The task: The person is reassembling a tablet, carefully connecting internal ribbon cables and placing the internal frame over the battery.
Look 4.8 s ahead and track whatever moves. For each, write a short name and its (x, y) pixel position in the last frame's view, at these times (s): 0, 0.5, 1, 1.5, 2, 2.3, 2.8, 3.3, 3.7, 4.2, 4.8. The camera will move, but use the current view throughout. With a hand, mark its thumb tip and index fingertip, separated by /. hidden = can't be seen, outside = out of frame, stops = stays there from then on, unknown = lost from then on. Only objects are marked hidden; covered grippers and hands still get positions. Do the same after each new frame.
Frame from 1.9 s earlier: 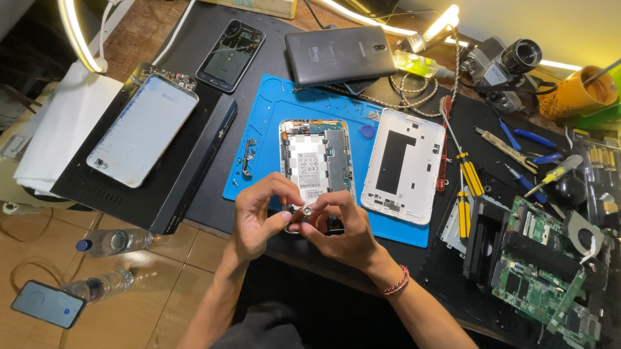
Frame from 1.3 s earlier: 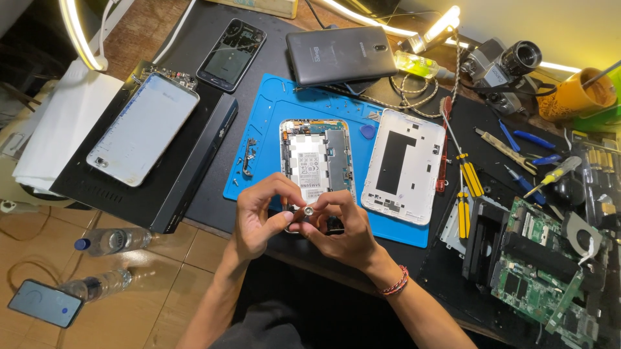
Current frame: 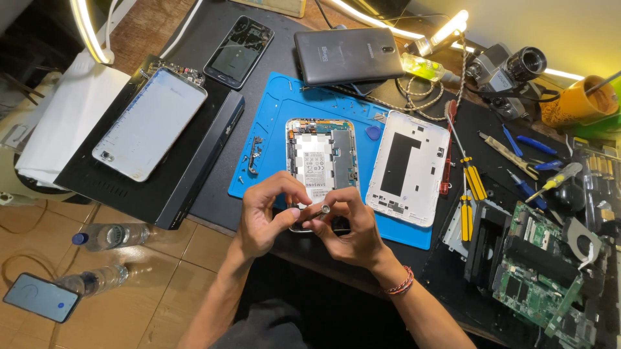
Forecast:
small metal precision screwdriver: (315, 214) (324, 197) (321, 201) (321, 203) (321, 204) (317, 209) (313, 240) (313, 236) (322, 220) (320, 218) (320, 199)
left hand: (302, 211)/(308, 204) (292, 229)/(290, 225) (294, 228)/(285, 234) (303, 236)/(286, 235) (297, 229)/(284, 233) (291, 229)/(291, 234) (294, 233)/(294, 238) (295, 233)/(295, 237) (294, 230)/(294, 235) (291, 235)/(289, 236) (290, 231)/(285, 232)
right hand: (305, 218)/(323, 209) (313, 210)/(334, 196) (310, 211)/(331, 197) (310, 212)/(331, 198) (310, 214)/(331, 200) (308, 218)/(328, 207) (309, 240)/(321, 239) (307, 240)/(317, 235) (313, 224)/(330, 214) (310, 228)/(328, 213) (307, 211)/(327, 187)

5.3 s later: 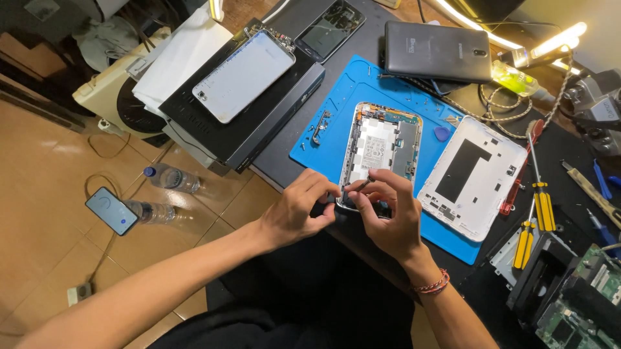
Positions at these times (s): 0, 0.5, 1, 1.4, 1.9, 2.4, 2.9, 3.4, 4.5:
small metal precision screwdriver: (360, 186) (360, 189) (362, 187) (363, 192) (360, 188) (357, 191) (367, 188) (368, 188) (392, 170)
left hand: (331, 202)/(338, 197) (339, 197)/(349, 191) (348, 202)/(348, 200) (352, 202)/(350, 200) (350, 199)/(352, 196) (352, 198)/(353, 197) (342, 198)/(354, 188) (338, 197)/(349, 193) (351, 203)/(348, 190)
right hand: (352, 192)/(372, 168) (348, 196)/(369, 176) (355, 194)/(362, 180) (351, 196)/(363, 170) (355, 195)/(359, 185) (354, 197)/(354, 190) (356, 191)/(356, 183) (357, 191)/(359, 185) (391, 168)/(397, 151)

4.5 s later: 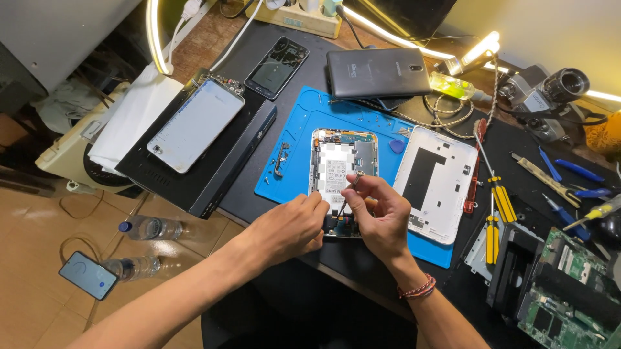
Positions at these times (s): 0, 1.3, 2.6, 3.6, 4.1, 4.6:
small metal precision screwdriver: (349, 192) (362, 217) (355, 218) (364, 206) stops
left hand: (319, 228)/(314, 216) (330, 234)/(319, 220) (337, 231)/(321, 216) (338, 214)/(329, 203) (344, 222)/(335, 215) (345, 222)/(332, 213)
right hand: (347, 190)/(350, 174) (360, 219)/(361, 220) (350, 221)/(357, 222) (364, 209)/(372, 210) stops

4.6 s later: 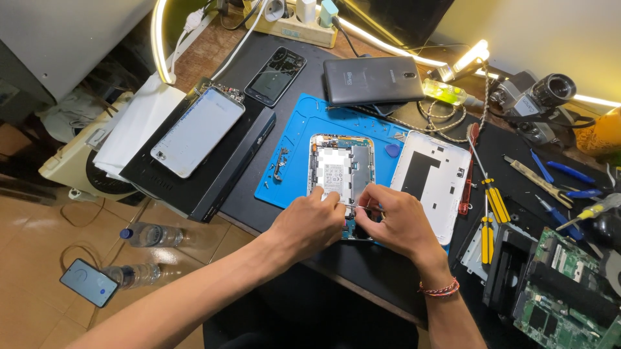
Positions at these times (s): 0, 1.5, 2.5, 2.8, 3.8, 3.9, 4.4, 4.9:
small metal precision screwdriver: (359, 207) (348, 207) (445, 179) (454, 171) (398, 189) (388, 198) (378, 200) (378, 201)
small black speaker module with ribbon cable: hidden (326, 228) (418, 190) (414, 190) hidden hidden (409, 185) (409, 185)
white tablet back cover: (430, 186) (419, 197) stops
left hand: (341, 224)/(329, 215) (332, 217)/(327, 218) (338, 206)/(344, 193) (332, 206)/(342, 198) (327, 208)/(332, 197) stops
right hand: (356, 209)/(363, 212) (340, 227)/(340, 222) (426, 187)/(429, 194) (424, 180)/(435, 181) (400, 182)/(390, 184) (392, 185)/(382, 190) (366, 198)/(370, 206) (365, 202)/(368, 206)

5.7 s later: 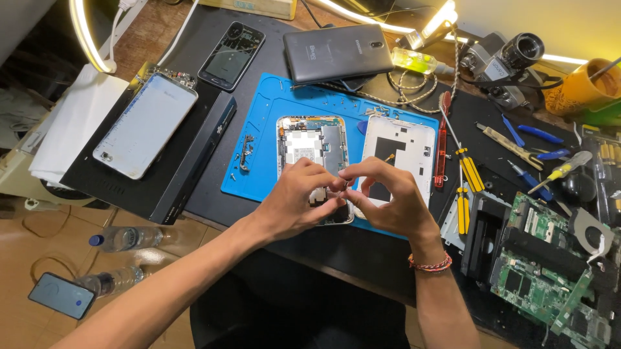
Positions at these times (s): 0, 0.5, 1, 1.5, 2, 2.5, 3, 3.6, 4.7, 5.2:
small metal precision screwdriver: (346, 184) (355, 179) (353, 180) (362, 179) (377, 177) (397, 166) (376, 178) (365, 194) (365, 200) (359, 199)
left hand: (341, 199)/(341, 194) (347, 193)/(341, 196) (348, 194)/(345, 194) (355, 197)/(351, 193) (355, 200)/(357, 197) (372, 189)/(373, 190) (345, 185)/(358, 180) (355, 207)/(357, 207) (362, 213)/(358, 213) (362, 214)/(349, 209)
right hand: (344, 193)/(340, 175) (342, 187)/(338, 170) (344, 187)/(344, 166) (350, 185)/(352, 165) (370, 170)/(376, 152) (394, 153)/(407, 136) (368, 178)/(374, 153) (357, 201)/(361, 186) (355, 204)/(361, 196) (352, 203)/(351, 190)

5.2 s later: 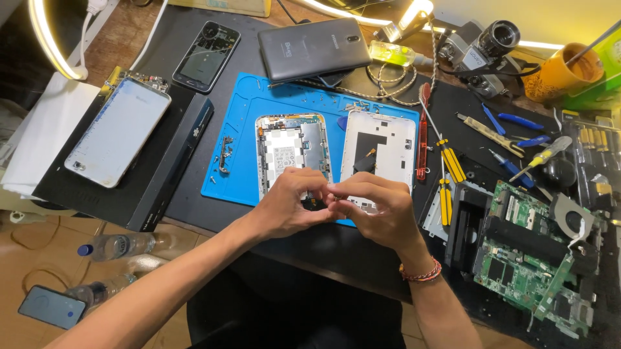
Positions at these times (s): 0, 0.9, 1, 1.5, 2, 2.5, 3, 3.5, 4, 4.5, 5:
small metal precision screwdriver: (335, 197) (336, 195) (338, 195) (337, 194) (362, 192) (371, 190) (375, 188) (373, 187) (366, 191) (353, 192) (349, 194)
left hand: (342, 212)/(330, 207) (342, 214)/(330, 207) (337, 213)/(333, 209) (326, 221)/(327, 216) (333, 216)/(334, 208) (332, 221)/(337, 212) (335, 215)/(334, 207) (340, 191)/(336, 181) (318, 220)/(323, 196) (311, 224)/(322, 196) (311, 223)/(306, 199)
right hand: (329, 202)/(326, 189) (324, 205)/(328, 189) (327, 202)/(330, 186) (329, 200)/(331, 181) (355, 188)/(364, 167) (368, 181)/(379, 162) (374, 178)/(384, 160) (371, 178)/(381, 160) (362, 181)/(372, 163) (344, 187)/(351, 168) (339, 190)/(346, 168)

